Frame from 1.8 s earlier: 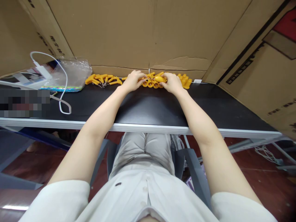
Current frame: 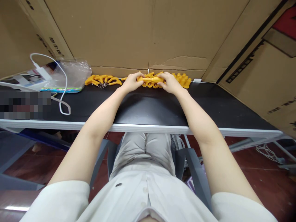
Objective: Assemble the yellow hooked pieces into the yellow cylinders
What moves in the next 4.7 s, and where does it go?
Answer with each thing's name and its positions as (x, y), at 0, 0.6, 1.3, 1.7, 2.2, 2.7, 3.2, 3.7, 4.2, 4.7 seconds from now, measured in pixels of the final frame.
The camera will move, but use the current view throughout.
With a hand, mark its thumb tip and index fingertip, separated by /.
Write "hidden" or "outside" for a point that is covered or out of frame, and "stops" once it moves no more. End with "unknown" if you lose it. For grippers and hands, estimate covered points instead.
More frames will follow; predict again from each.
yellow cylinder sleeve: (157, 80) (157, 79) (156, 75) (158, 75) (158, 75) (158, 74) (160, 75) (156, 74) stops
right hand: (154, 83)/(154, 79) (152, 84)/(154, 79) (155, 69)/(161, 77) (158, 66)/(158, 77) (159, 62)/(160, 77) (157, 65)/(162, 74) (165, 58)/(166, 77) (155, 73)/(159, 70) (155, 72)/(159, 76) (153, 69)/(162, 79)

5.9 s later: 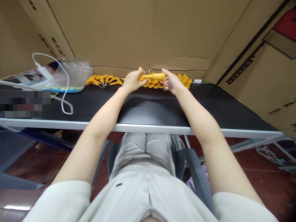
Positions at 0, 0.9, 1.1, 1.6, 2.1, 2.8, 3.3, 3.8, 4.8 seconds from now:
yellow T-handled corkscrew piece: (143, 76) (161, 65) (152, 65) (145, 71) (146, 72) (146, 72) (146, 72) (146, 72) hidden
yellow cylinder sleeve: (159, 76) (167, 72) (157, 73) (149, 77) (150, 78) (151, 78) (151, 78) (151, 78) hidden
yellow T-handled corkscrew piece: (117, 81) (117, 81) (117, 81) (117, 81) (117, 81) (117, 81) (116, 80) (118, 81) (131, 66)
left hand: (144, 81)/(144, 75) (142, 83)/(144, 84) (139, 84)/(140, 85) (137, 84)/(138, 85) (138, 85)/(139, 86) (138, 87)/(139, 88) (123, 82)/(123, 78) (120, 84)/(120, 84) (139, 61)/(138, 64)
right hand: (162, 61)/(162, 76) (159, 72)/(165, 71) (153, 76)/(154, 72) (148, 81)/(147, 78) (147, 78)/(149, 74) (184, 87)/(189, 76) (190, 85)/(190, 80) (188, 89)/(192, 83) unknown

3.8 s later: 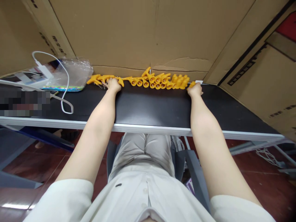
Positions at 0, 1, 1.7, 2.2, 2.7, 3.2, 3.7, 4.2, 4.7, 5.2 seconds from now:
yellow T-handled corkscrew piece: (118, 81) (132, 66) (142, 72) (144, 77) (143, 78) (141, 77) stops
yellow cylinder sleeve: (192, 85) hidden (156, 80) (157, 79) (156, 79) (154, 77) stops
left hand: (121, 84)/(120, 84) (140, 61)/(139, 64) (144, 63)/(148, 73) (145, 81)/(145, 71) (139, 82)/(142, 76) (139, 81)/(141, 74) (141, 80)/(141, 72) stops

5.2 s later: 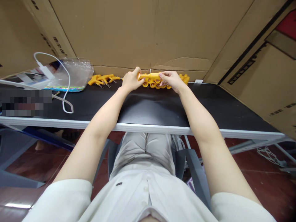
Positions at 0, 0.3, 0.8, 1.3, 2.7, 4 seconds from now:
yellow T-handled corkscrew piece: (142, 76) (141, 76) (142, 75) (141, 74) (143, 76) (168, 65)
yellow cylinder sleeve: (155, 76) (155, 76) (155, 76) (154, 74) (156, 75) (177, 71)
left hand: (142, 80)/(141, 74) (144, 79)/(142, 73) (142, 79)/(141, 73) (142, 78)/(141, 73) (143, 80)/(142, 73) (135, 83)/(135, 77)
right hand: (153, 71)/(155, 77) (154, 68)/(157, 77) (155, 64)/(157, 75) (151, 71)/(157, 75) (155, 67)/(159, 75) (169, 68)/(173, 68)

